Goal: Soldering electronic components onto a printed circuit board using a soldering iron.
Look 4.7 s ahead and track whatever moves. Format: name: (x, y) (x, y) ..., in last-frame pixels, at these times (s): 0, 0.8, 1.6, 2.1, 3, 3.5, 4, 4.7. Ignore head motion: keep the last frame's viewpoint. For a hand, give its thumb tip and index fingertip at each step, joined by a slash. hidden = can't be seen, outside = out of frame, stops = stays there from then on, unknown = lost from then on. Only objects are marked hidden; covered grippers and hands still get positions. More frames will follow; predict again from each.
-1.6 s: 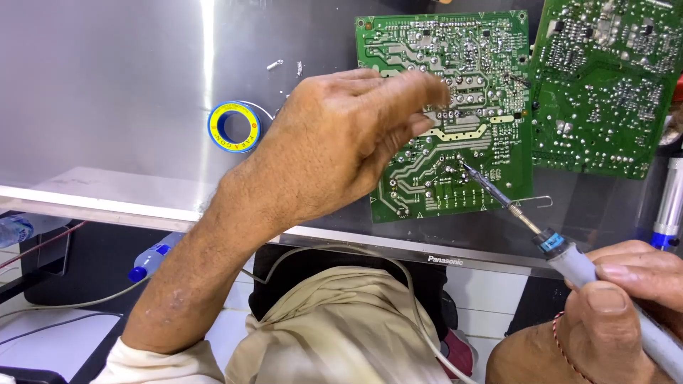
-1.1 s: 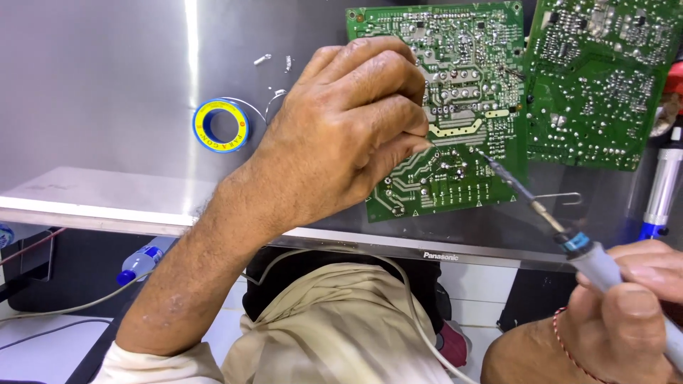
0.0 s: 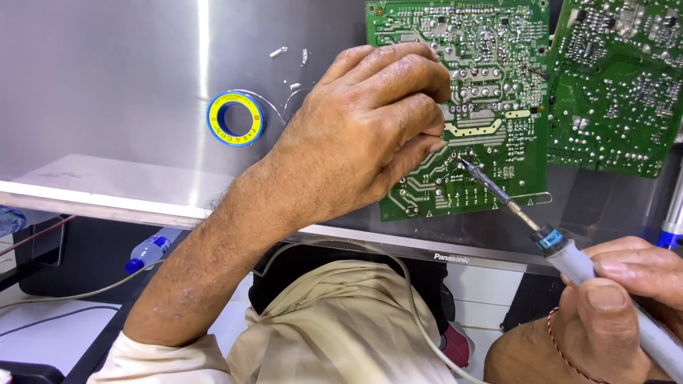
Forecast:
grey soldering iron: (573, 262) (569, 259) (569, 259) (569, 259) (599, 269) (617, 257) (587, 254) (584, 286)
thin solder wire: (286, 107) (288, 107) (290, 108) (289, 110) (288, 101) (301, 102) (391, 136) (278, 128)
left hand: (439, 129)/(433, 127) (443, 131)/(436, 126) (444, 129)/(436, 127) (442, 132)/(436, 133) (453, 124)/(443, 117) (480, 113)/(452, 104) (431, 128)/(409, 149) (428, 170)/(408, 182)
right hand: (648, 289)/(623, 293) (667, 285)/(644, 288) (667, 285)/(645, 283) (671, 287)/(652, 283) (658, 289)/(642, 281) (661, 268)/(628, 270) (621, 265)/(604, 270) (621, 301)/(620, 297)

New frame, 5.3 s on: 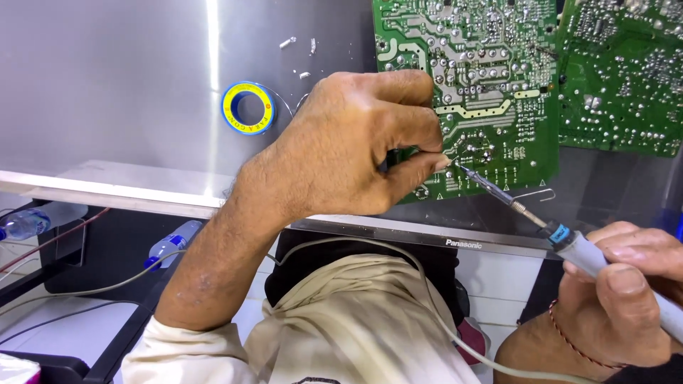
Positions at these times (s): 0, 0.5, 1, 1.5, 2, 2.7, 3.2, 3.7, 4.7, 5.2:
grey soldering iron: (584, 254) (578, 252) (575, 254) (578, 253) (575, 253) (590, 267) (603, 275) (604, 274) (601, 273) (598, 256)
thin solder wire: (296, 108) (295, 108) (295, 109) (294, 109) (296, 109) (296, 112) (296, 111) (295, 111) (291, 113) (281, 118)
left hand: (439, 156)/(417, 158) (434, 156)/(418, 158) (437, 156)/(412, 161) (439, 156)/(418, 159) (439, 155)/(415, 159) (439, 159)/(425, 159) (444, 162)/(427, 162) (443, 160)/(425, 159) (449, 150)/(422, 146) (453, 130)/(426, 126)
right hand: (618, 272)/(621, 262) (607, 269)/(613, 257) (611, 271)/(615, 258) (615, 270)/(616, 258) (610, 268)/(615, 259) (598, 261)/(609, 257) (594, 254)/(611, 252) (596, 256)/(612, 249) (598, 260)/(618, 254) (593, 263)/(630, 245)

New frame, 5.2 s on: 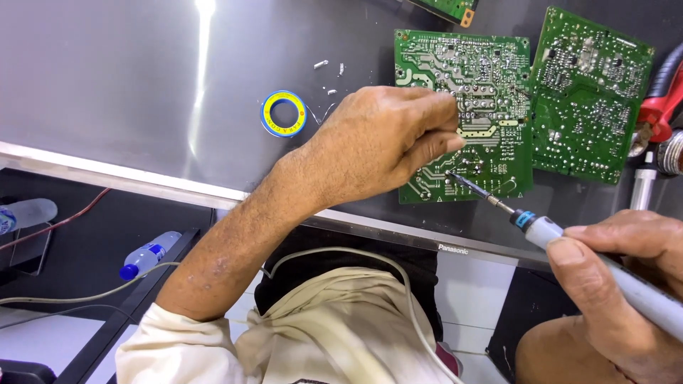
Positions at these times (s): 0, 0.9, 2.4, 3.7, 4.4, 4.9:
grey soldering iron: (563, 246) (576, 214) (583, 198) (600, 157) (610, 153) (600, 164)
green circuit board with pale yellow stripe: (464, 117) (467, 113) (463, 115) (473, 121) (478, 125) (478, 125)
thin solder wire: (320, 119) (380, 203) (391, 196) (264, 184) (346, 179) (401, 175)
left hand: (460, 138)/(437, 135) (418, 199)/(414, 156) (428, 197)/(411, 161) (445, 216)/(422, 131) (436, 170)/(410, 142) (426, 165)/(437, 143)
right hand: (561, 251)/(586, 237) (587, 209)/(612, 204) (596, 191)/(609, 187) (593, 141)/(592, 141) (598, 134)/(596, 143) (598, 145)/(602, 150)

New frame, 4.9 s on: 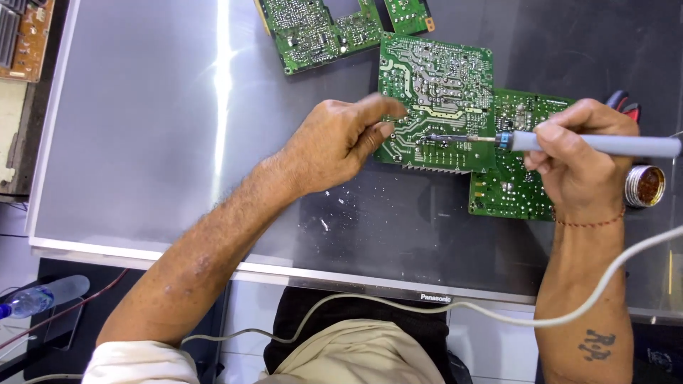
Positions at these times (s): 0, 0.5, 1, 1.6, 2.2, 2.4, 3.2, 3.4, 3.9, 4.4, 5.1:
grey soldering iron: (546, 143) (545, 160) (537, 165) (538, 173) (530, 169) (535, 165) (542, 174) (544, 179) (548, 191) (548, 202) (562, 206)
thin solder wire: (374, 139) (369, 131) (369, 131) (368, 132) (368, 131) (366, 132) (369, 116) (369, 118) (396, 131) stops
left hand: (391, 126)/(402, 114) (389, 135)/(378, 139) (393, 152)/(387, 133) (392, 152)/(385, 135) (390, 156)/(385, 137) (391, 156)/(385, 137) (380, 115)/(367, 129) (373, 121)/(366, 136) (392, 131)/(387, 130) stops
right hand: (542, 126)/(547, 131) (552, 148)/(558, 147) (538, 148)/(548, 150) (531, 160)/(547, 156) (515, 151)/(522, 158) (520, 153)/(532, 148) (524, 153)/(535, 153) (526, 160)/(538, 160) (530, 167)/(538, 169) (526, 177)/(535, 176) (552, 183)/(558, 182)

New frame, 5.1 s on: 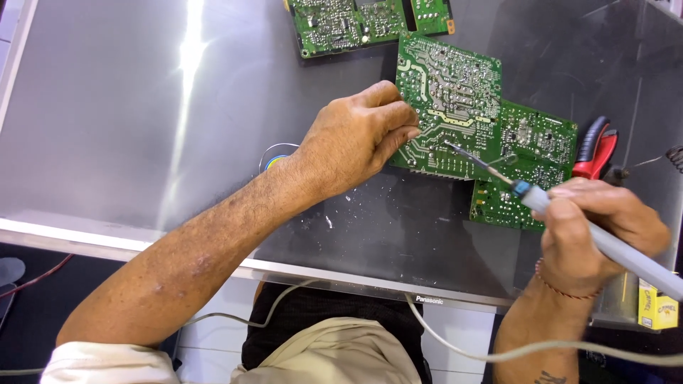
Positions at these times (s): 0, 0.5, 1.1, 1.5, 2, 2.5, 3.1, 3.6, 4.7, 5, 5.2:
grey soldering iron: (566, 219) (556, 230) (545, 227) (544, 227) (543, 227) (543, 227) (543, 228) (543, 228) (539, 238) stops
thin solder wire: (420, 131) (426, 146) stops
left hand: (416, 129)/(409, 129) (422, 146)/(418, 142) (427, 148)/(418, 147) (426, 148)/(417, 151) (426, 148)/(417, 151) (430, 151)/(419, 150) (430, 152)/(416, 153) (427, 150)/(420, 148) (421, 147)/(416, 145) stops
right hand: (559, 197)/(563, 196) (544, 211)/(546, 213) (533, 209)/(536, 208) (532, 208)/(535, 207) (533, 209)/(536, 209) (531, 209)/(534, 210) (532, 210)/(535, 211) (532, 209)/(533, 208) (523, 217)/(533, 216) (529, 215)/(540, 214) (528, 217)/(538, 218)

